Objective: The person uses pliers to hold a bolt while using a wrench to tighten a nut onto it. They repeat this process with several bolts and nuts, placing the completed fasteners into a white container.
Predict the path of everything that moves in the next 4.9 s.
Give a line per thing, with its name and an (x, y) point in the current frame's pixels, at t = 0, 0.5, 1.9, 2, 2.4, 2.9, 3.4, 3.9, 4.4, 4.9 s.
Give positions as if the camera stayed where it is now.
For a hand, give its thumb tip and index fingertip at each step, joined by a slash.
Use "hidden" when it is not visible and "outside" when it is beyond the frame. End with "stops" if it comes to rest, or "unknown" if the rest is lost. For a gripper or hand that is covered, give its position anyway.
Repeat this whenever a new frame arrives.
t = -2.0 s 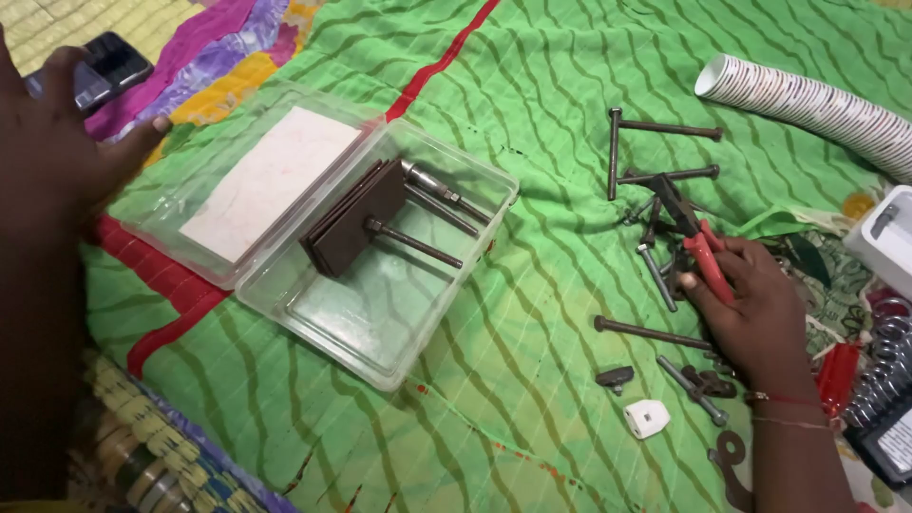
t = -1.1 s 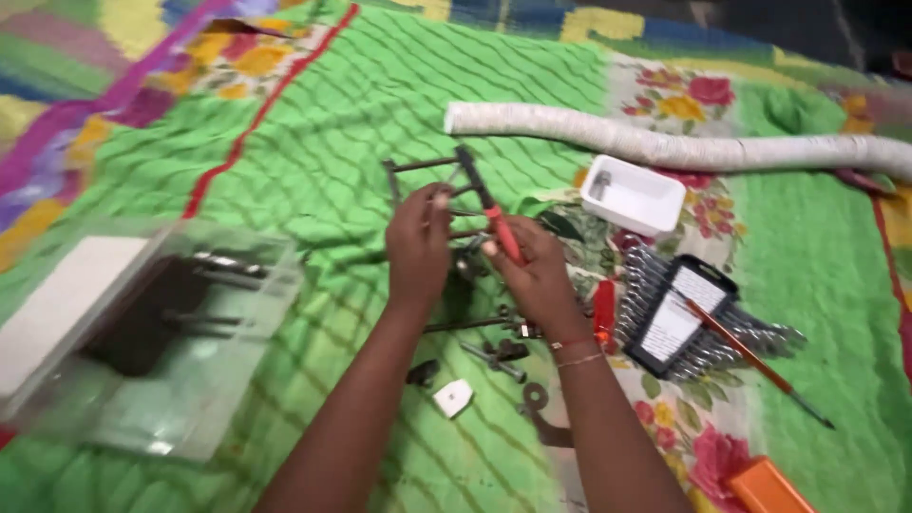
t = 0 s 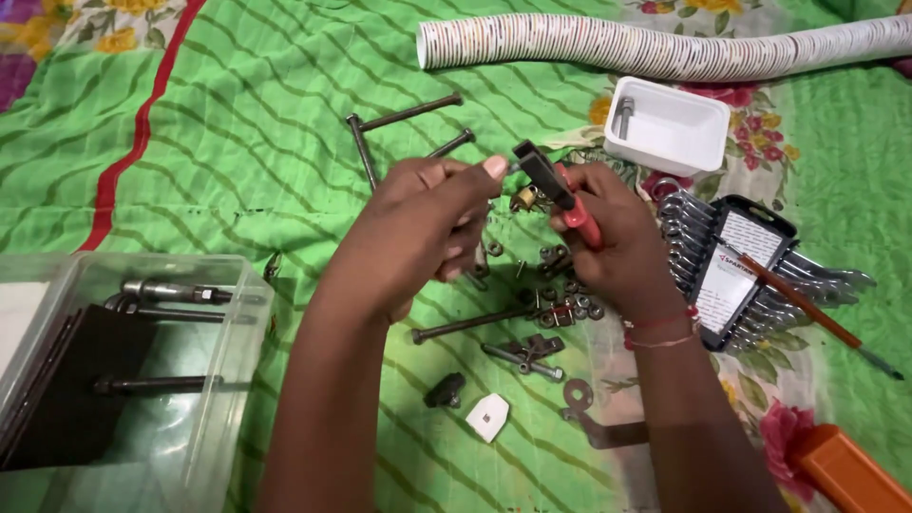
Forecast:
red-handled pliers: (566, 204) (543, 184) (599, 213) (600, 213) (595, 196) (554, 186) (542, 183) (647, 133) (643, 144) (521, 172)
silver bolt with nut: (499, 174) (499, 141) (543, 172) (545, 172) (534, 155) (491, 141) (476, 141) (472, 129) (469, 119) (467, 111)
left hand: (497, 164)/(452, 218) (486, 145)/(491, 212) (531, 172)/(548, 203) (534, 176)/(552, 200) (521, 171)/(529, 145) (487, 154)/(487, 127) (480, 138)/(474, 126) (283, 120)/(303, 113) (328, 129)/(341, 126) (570, 200)/(551, 185)
right hand: (563, 228)/(559, 219) (532, 227)/(528, 227) (562, 221)/(555, 169) (559, 217)/(557, 167) (559, 207)/(567, 151) (527, 218)/(522, 174) (525, 214)/(542, 192) (609, 184)/(600, 164) (612, 184)/(599, 169) (509, 228)/(524, 165)

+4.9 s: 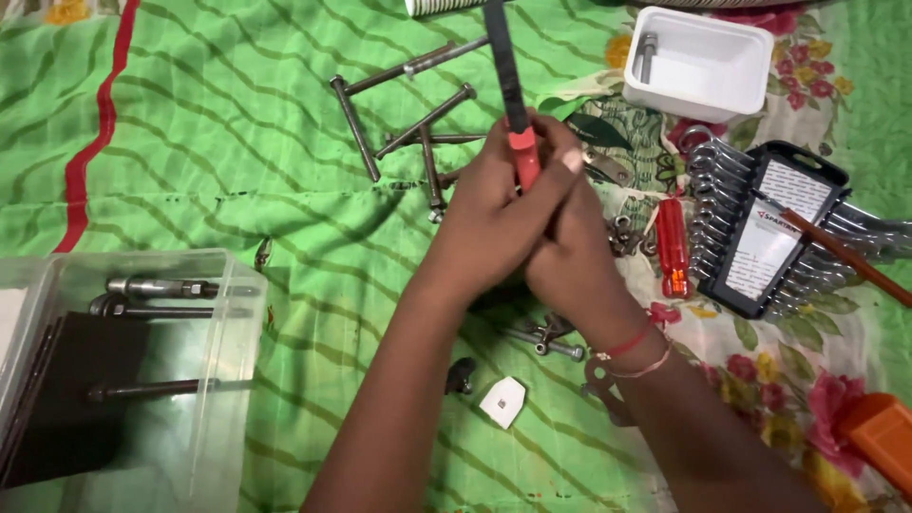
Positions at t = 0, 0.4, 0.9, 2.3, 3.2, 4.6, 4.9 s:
red-handled pliers: (519, 125) (534, 147) (561, 187) (530, 155) (465, 147) (423, 142) (437, 135)
silver bolt with nut: (449, 56) (550, 39) (649, 96) (608, 135) (520, 113) (403, 84) (415, 80)
left hand: (578, 156)/(555, 139) (532, 180)/(546, 134) (522, 207)/(549, 159) (525, 182)/(498, 181) (528, 173)/(507, 175) (477, 159)/(475, 151) (487, 157)/(484, 149)
right hand: (509, 193)/(521, 117) (683, 106)/(651, 46) (655, 111)/(628, 102) (605, 130)/(604, 130) (570, 176)/(577, 132) (833, 268)/(838, 258) (733, 304)/(761, 217)

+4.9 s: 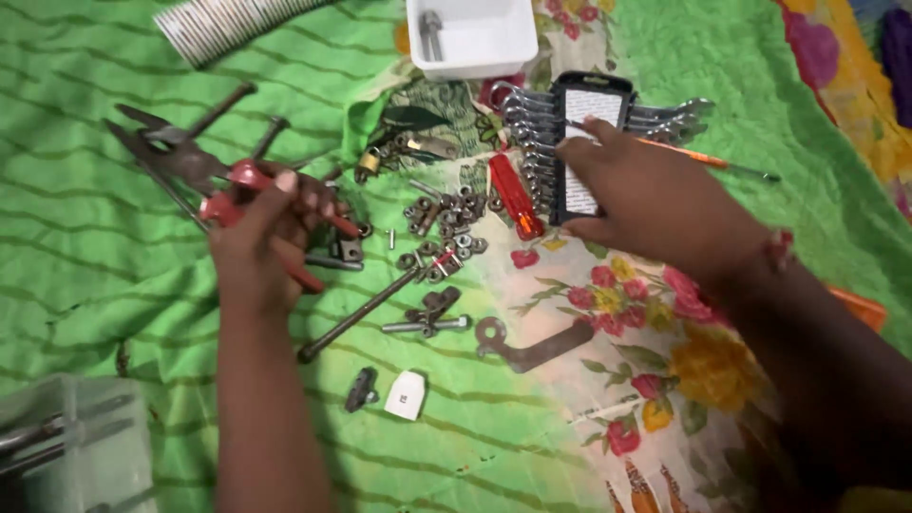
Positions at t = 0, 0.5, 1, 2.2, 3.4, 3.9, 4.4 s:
red-handled pliers: (221, 181) (220, 180) (219, 182) (238, 178) (246, 168) (264, 166) (272, 169)
silver bolt with nut: (165, 135) (168, 128) (169, 128) (181, 123) (196, 108) (242, 89) (244, 97)
left hand: (286, 185)/(284, 177) (287, 183)/(294, 184) (283, 185)/(291, 188) (295, 177)/(305, 193) (304, 172)/(313, 181) (321, 167)/(325, 172) (328, 170)/(328, 172)
right hand: (573, 233)/(565, 149) (588, 231)/(592, 181) (605, 208)/(587, 189) (636, 224)/(643, 192) (649, 218)/(607, 183) (662, 211)/(606, 181) (648, 205)/(625, 174)

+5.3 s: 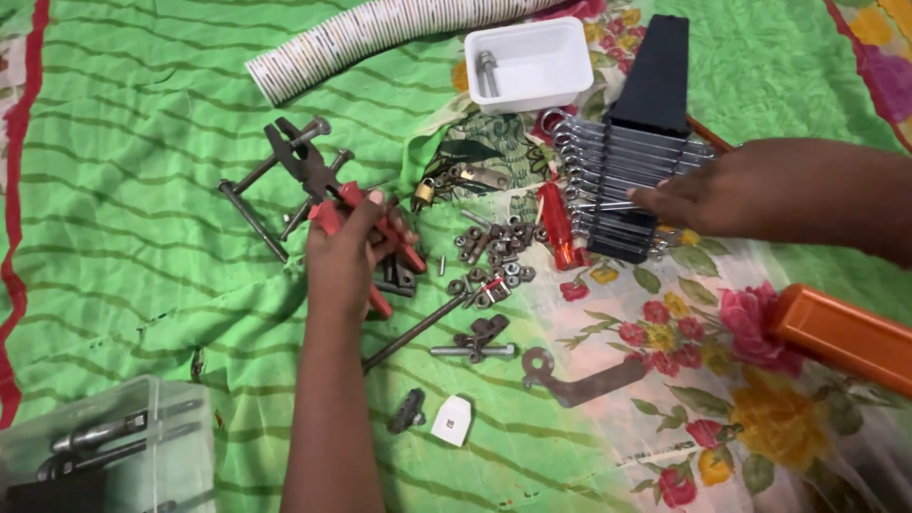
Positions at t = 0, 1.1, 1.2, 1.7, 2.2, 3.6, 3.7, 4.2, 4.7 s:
red-handled pliers: (328, 195) (346, 207) (365, 206) (368, 206) (374, 210) (392, 216) (394, 215) (364, 210) (372, 210)
silver bolt with nut: (308, 135) (344, 149) (375, 153) (380, 162) (386, 167) (406, 171) (405, 171) (357, 165) (360, 163)
small silver combination wrench: (627, 205) (522, 108) (467, 149) (464, 178) (470, 180) (484, 180) (483, 183) (605, 183) (617, 201)
left hand: (375, 198)/(380, 202) (392, 207)/(391, 217) (410, 210)/(404, 231) (414, 217)/(410, 223) (419, 220)/(412, 227) (438, 240)/(426, 238) (441, 242)/(427, 240) (414, 226)/(419, 231) (418, 225)/(423, 228)
right hand: (711, 204)/(637, 192) (514, 124)/(499, 119) (461, 151)/(454, 152) (431, 180)/(428, 170) (436, 179)/(434, 176) (447, 176)/(443, 174) (449, 180)/(445, 180) (581, 192)/(576, 175) (598, 200)/(596, 184)

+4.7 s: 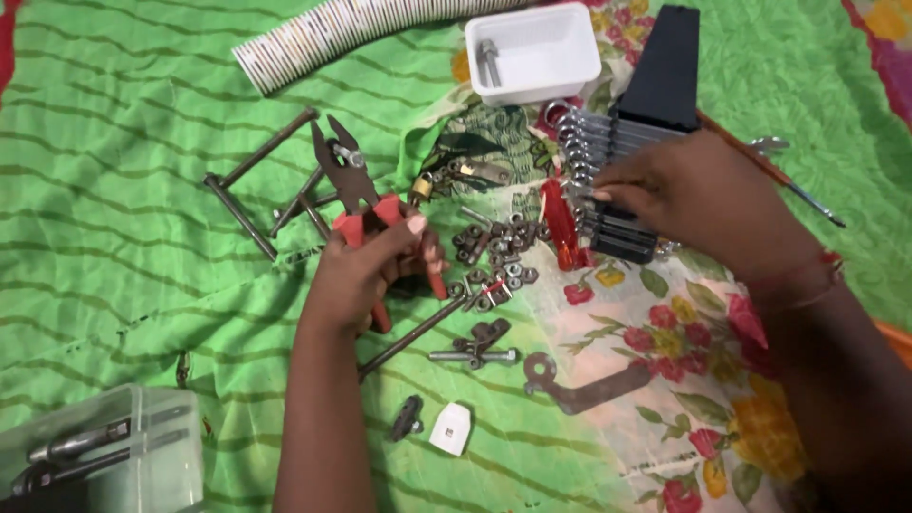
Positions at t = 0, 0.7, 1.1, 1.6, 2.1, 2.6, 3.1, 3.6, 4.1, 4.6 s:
red-handled pliers: (363, 207) (362, 205) (359, 210) (360, 208) (366, 202) (373, 212) (380, 209) (379, 207) (383, 196) (348, 199)
silver bolt with nut: (349, 155) (345, 153) (348, 157) (353, 153) (368, 147) (384, 162) (389, 162) (390, 159) (397, 136) (378, 143)
small silver combination wrench: hidden hidden (630, 197) (587, 161) (573, 103) (465, 179) (476, 171) (458, 181) (426, 202) (430, 246)
left hand: (413, 223)/(419, 226) (413, 222)/(421, 226) (408, 227)/(416, 227) (408, 229)/(416, 236) (410, 231)/(410, 213) (422, 237)/(418, 239) (428, 237)/(420, 235) (430, 232)/(420, 224) (425, 198)/(424, 187) (381, 178)/(379, 187)
right hand: (605, 196)/(602, 178) (702, 231)/(679, 172) (693, 216)/(644, 184) (620, 129)/(604, 86) (554, 83)/(543, 81) (450, 171)/(443, 162) (448, 167)/(448, 165) (431, 176)/(436, 188) (429, 184)/(419, 218) (424, 191)/(402, 236)

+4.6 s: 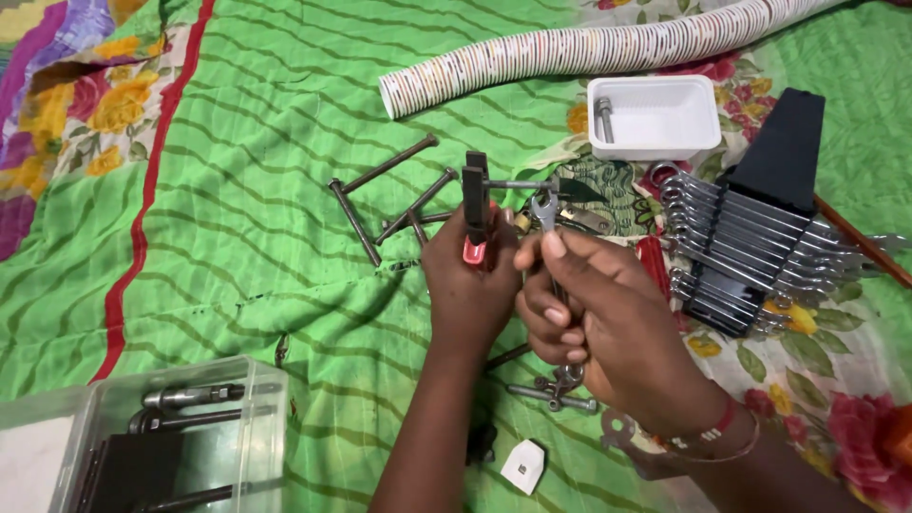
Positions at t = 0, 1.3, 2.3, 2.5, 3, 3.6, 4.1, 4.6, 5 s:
red-handled pliers: (476, 228) (516, 236) (495, 228) (498, 233) (500, 236) (506, 228) (521, 240) (497, 235) (494, 226)
silver bolt with nut: (514, 184) (581, 195) (561, 194) (568, 204) (573, 206) (582, 167) (595, 184) (544, 161) (505, 151)
small silver combination wrench: (559, 285) (675, 240) (671, 234) (665, 246) (641, 253) (634, 236) (689, 211) (675, 231) (615, 270)
left hand: (511, 215)/(506, 222) (540, 238)/(532, 240) (491, 223)/(467, 212) (496, 233)/(471, 210) (498, 234)/(471, 214) (517, 229)/(496, 234) (549, 232)/(537, 252) (556, 223)/(533, 263) (554, 236)/(554, 263)
right hand: (563, 234)/(532, 271) (600, 199)/(615, 195) (670, 245)/(651, 207) (670, 255)/(647, 220) (633, 256)/(618, 257) (612, 218)/(607, 209) (673, 178)/(636, 188) (682, 183)/(609, 214) (619, 232)/(567, 275)

